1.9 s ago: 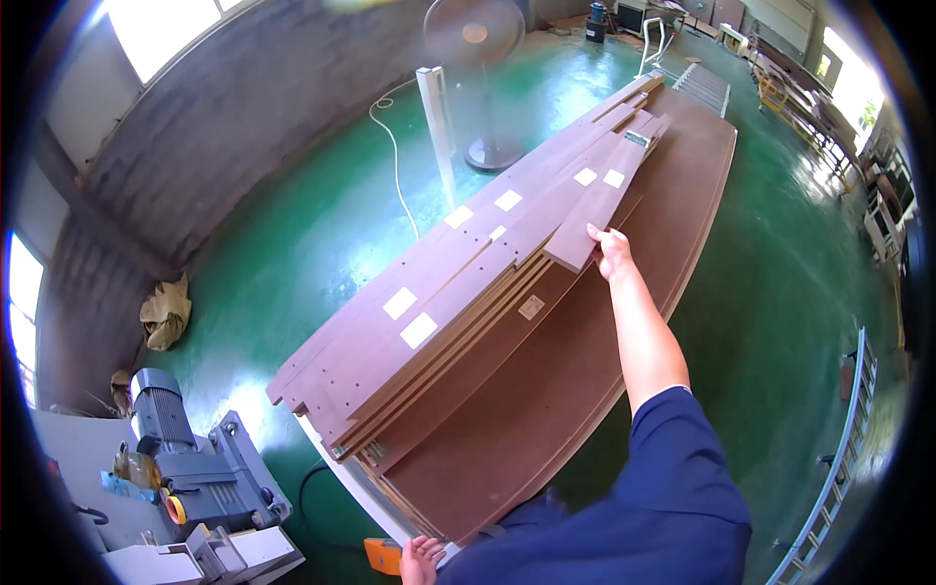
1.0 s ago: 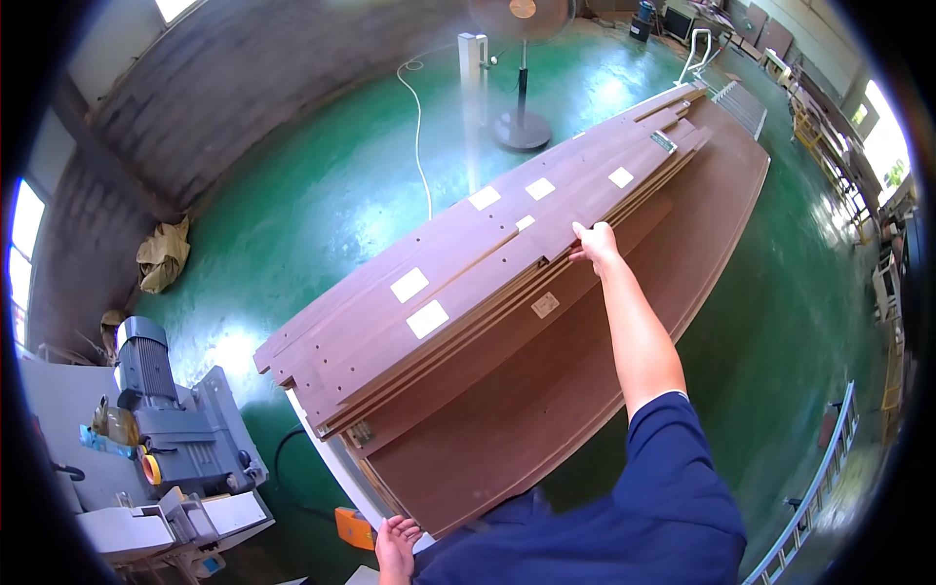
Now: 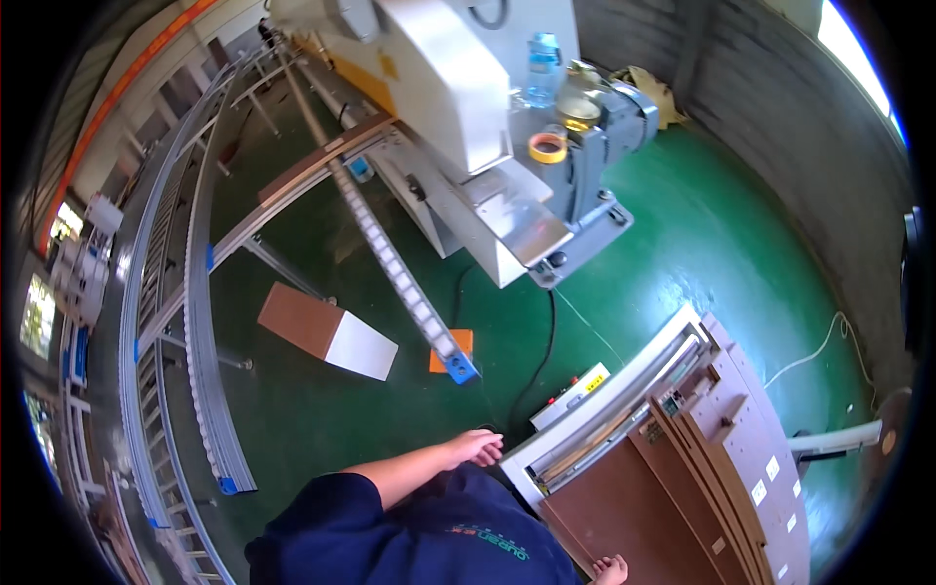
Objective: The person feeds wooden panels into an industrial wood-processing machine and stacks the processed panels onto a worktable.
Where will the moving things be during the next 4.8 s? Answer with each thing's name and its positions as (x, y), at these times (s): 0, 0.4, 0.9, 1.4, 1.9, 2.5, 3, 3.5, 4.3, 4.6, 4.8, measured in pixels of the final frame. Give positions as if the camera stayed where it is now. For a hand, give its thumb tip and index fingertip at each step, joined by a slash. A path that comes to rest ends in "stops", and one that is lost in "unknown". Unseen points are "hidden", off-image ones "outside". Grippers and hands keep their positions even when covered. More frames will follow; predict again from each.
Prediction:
narrow brown wooden strip: (331, 149) (331, 149) (357, 180) (439, 231) (678, 356) (779, 537) (802, 546) stops
left hand: (498, 434)/(499, 446) (301, 323)/(318, 328) (275, 232)/(284, 233) (304, 287)/(320, 284) (447, 341)/(471, 335) (672, 511)/(678, 511) (568, 481)/(571, 481) (577, 482)/(581, 487) (565, 479)/(568, 484) stops
right hand: (615, 557)/(617, 554) (645, 522)/(648, 518) (616, 528)/(619, 523) (571, 496)/(574, 492) (602, 452)/(595, 442) (755, 526)/(757, 521) (801, 538)/(799, 534) (782, 544)/(782, 542) (777, 542)/(779, 558) (779, 538)/(780, 556) (787, 524)/(795, 533)

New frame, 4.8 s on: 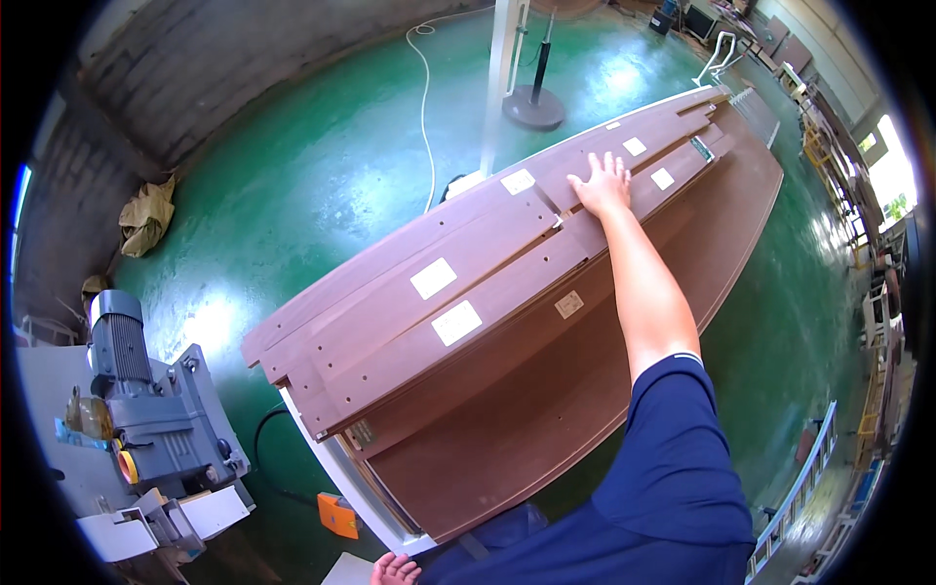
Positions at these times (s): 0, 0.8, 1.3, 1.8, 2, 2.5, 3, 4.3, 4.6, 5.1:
left hand: (379, 567)/(392, 555) (385, 553)/(395, 538) (385, 579)/(396, 575) (384, 567)/(391, 566) (376, 579)/(383, 578) outside outside outside/(361, 584) outside/(323, 580) (225, 562)/(223, 542)
right hand: (577, 177)/(601, 156) (571, 182)/(584, 171) (579, 249)/(600, 227) (554, 402)/(564, 387) (512, 439)/(516, 423) (376, 503)/(373, 496) (234, 547)/(240, 544) (237, 526)/(240, 519) (269, 518)/(271, 512) (413, 483)/(410, 467)

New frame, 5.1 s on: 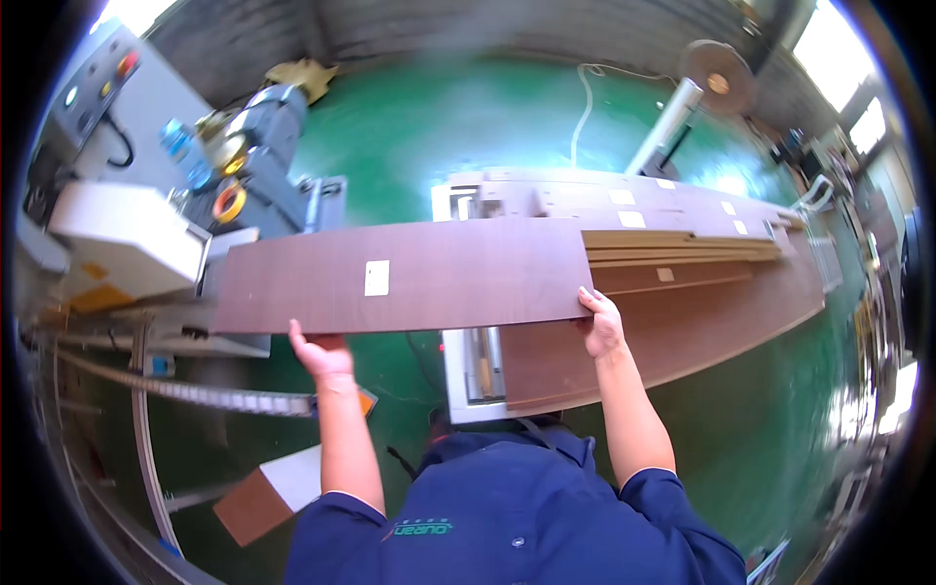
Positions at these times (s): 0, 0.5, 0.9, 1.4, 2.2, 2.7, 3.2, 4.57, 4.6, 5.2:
wide brown wooden panel: (392, 276) (594, 339) (635, 364) (629, 339) (667, 329) (771, 295) (790, 295) stops
wide brown wooden panel with drilled holes: hidden hidden hidden hidden hidden hidden hidden (117, 332) (117, 332) (168, 302)
left hand: (293, 320)/(307, 303) (486, 372)/(493, 360) (550, 400)/(552, 396) (571, 397)/(570, 408) (585, 360)/(570, 343) (550, 399)/(543, 392) (574, 404)/(570, 399) (200, 363)/(207, 362) (195, 354)/(204, 355) (216, 312)/(228, 315)
right hand: (585, 291)/(578, 288) (729, 360)/(720, 349) (733, 376)/(727, 371) (706, 358)/(708, 357) (596, 367)/(607, 340) (701, 336)/(715, 326) (710, 357)/(718, 349) (578, 349)/(575, 344) (578, 350)/(576, 345) (566, 362)/(564, 357)

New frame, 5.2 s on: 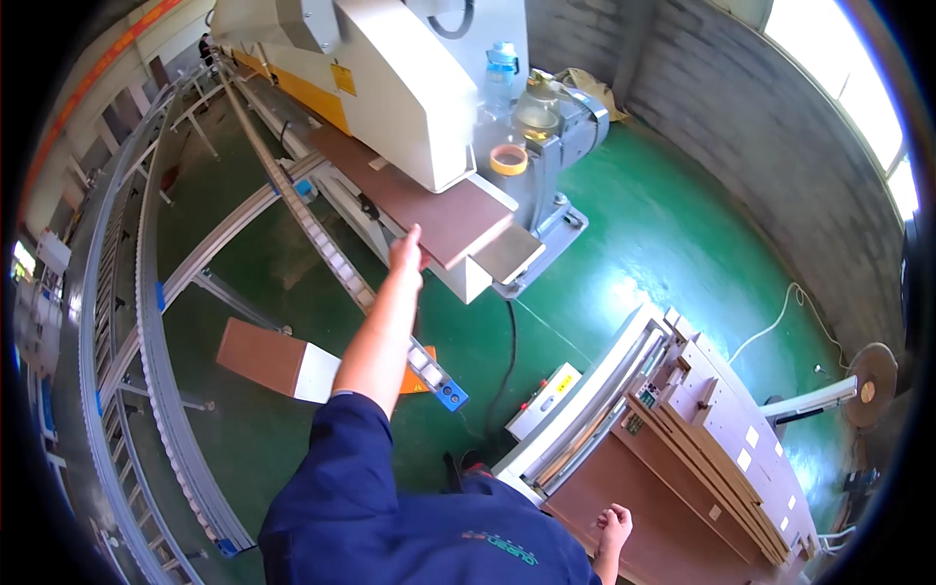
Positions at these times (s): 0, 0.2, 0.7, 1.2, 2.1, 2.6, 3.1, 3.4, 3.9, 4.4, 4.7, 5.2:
wide brown wooden panel: outside outside outside outside outside outside outside outside outside (768, 584) (773, 581) outside
wide brown wooden panel with drilled holes: (386, 175) (399, 188) (457, 227) (543, 351) outside outside hidden hidden outside outside stops
left hand: (416, 224)/(421, 236) (444, 247)/(450, 260) (518, 313)/(519, 326) (503, 352)/(523, 345) (661, 579)/(644, 580) (692, 584)/outside outside outside outside outside outside outside
right hand: (608, 511)/(610, 507) (608, 476)/(609, 470) (593, 350)/(588, 343) (631, 461)/(633, 450) unknown

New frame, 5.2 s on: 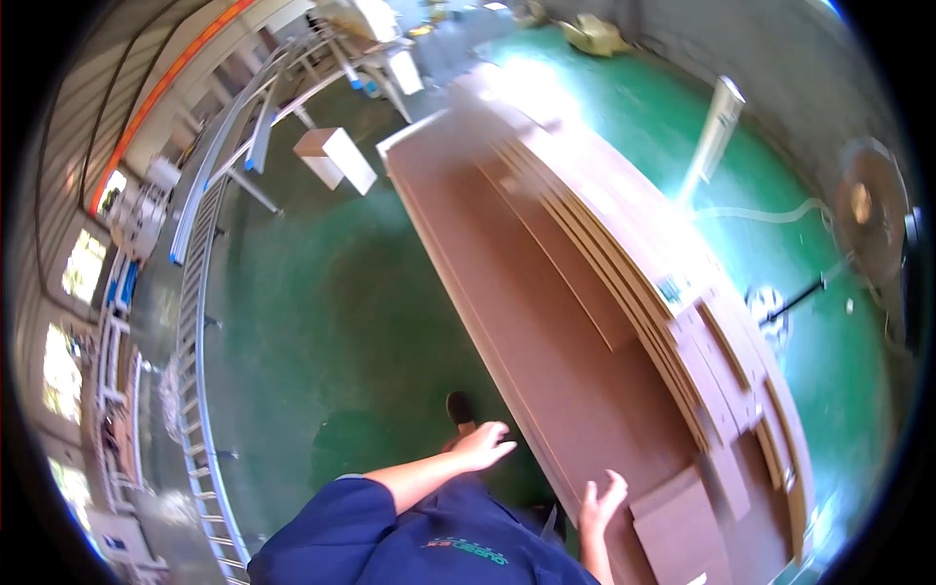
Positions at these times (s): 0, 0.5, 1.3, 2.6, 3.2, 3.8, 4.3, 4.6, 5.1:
wide brown wooden panel: (676, 541) (676, 541) (676, 541) (676, 541) (676, 541) (676, 541) (676, 541) (676, 541) outside
wide brown wooden panel with drilled holes: (690, 565) (690, 565) (690, 565) (690, 565) (690, 565) (690, 565) (690, 565) (690, 565) outside
wide brown wooden panel with drilled holes: hidden hidden (386, 49) (400, 201) (402, 411) outside outside (723, 582) (739, 582)
left hand: (513, 444)/(504, 430) (356, 341)/(356, 347) (316, 284)/(320, 292) (401, 101)/(411, 109) (506, 278)/(506, 291) (633, 447)/(632, 450) (642, 496)/(641, 479) (652, 502)/(650, 474) (653, 515)/(656, 486)
right hand: (591, 488)/(610, 474) (476, 250)/(477, 252) (407, 67)/(412, 77) (307, 265)/(334, 275) (314, 497)/(343, 513) outside outside outside outside

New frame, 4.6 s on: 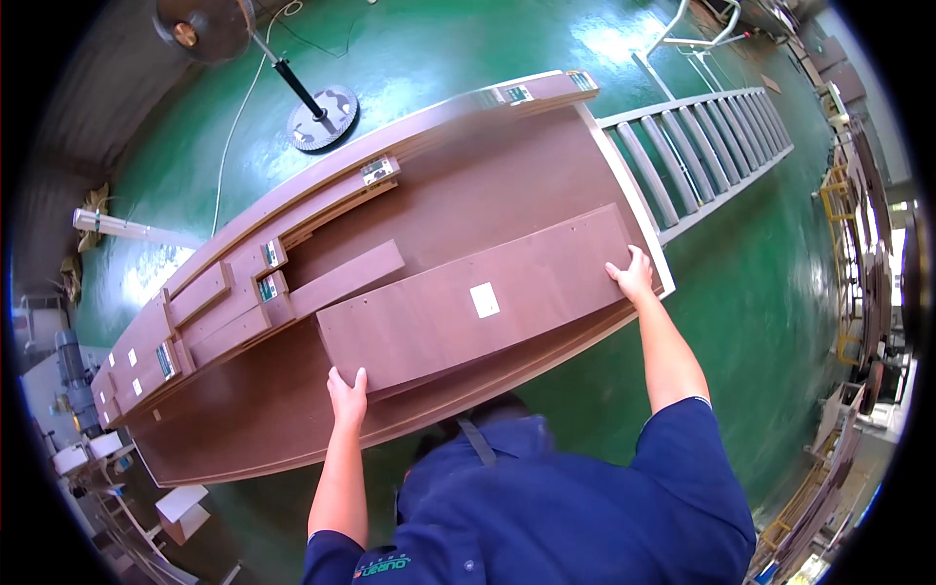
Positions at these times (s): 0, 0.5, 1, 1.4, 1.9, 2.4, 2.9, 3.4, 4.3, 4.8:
wide brown wooden panel: (477, 355) (498, 349) (565, 246) (553, 207) (531, 177) (538, 177) (409, 304) hidden hidden hidden
wide brown wooden panel with drilled holes: (480, 347) (493, 342) (572, 241) (560, 197) (537, 168) (549, 169) (413, 298) hidden hidden hidden
wide brown wooden panel with drilled holes: (483, 300) (490, 298) (578, 236) (569, 199) (548, 175) (555, 163) (547, 164) stops
left hand: (363, 371)/(338, 366) (377, 371)/(347, 365) (468, 303)/(432, 294) (458, 301)/(422, 307) (448, 273)/(423, 277) (424, 300)/(418, 295) (381, 518)/(382, 515) (313, 542)/(314, 539) (216, 534)/(218, 534) (122, 494)/(122, 480)
right hand: (610, 268)/(634, 245) (629, 261)/(646, 250) (696, 225)/(700, 222) (677, 184)/(687, 188) (655, 152)/(669, 158) (661, 157)/(679, 153) (362, 451)/(350, 444) (231, 464)/(226, 461) (110, 453)/(110, 447) (150, 517)/(148, 499)

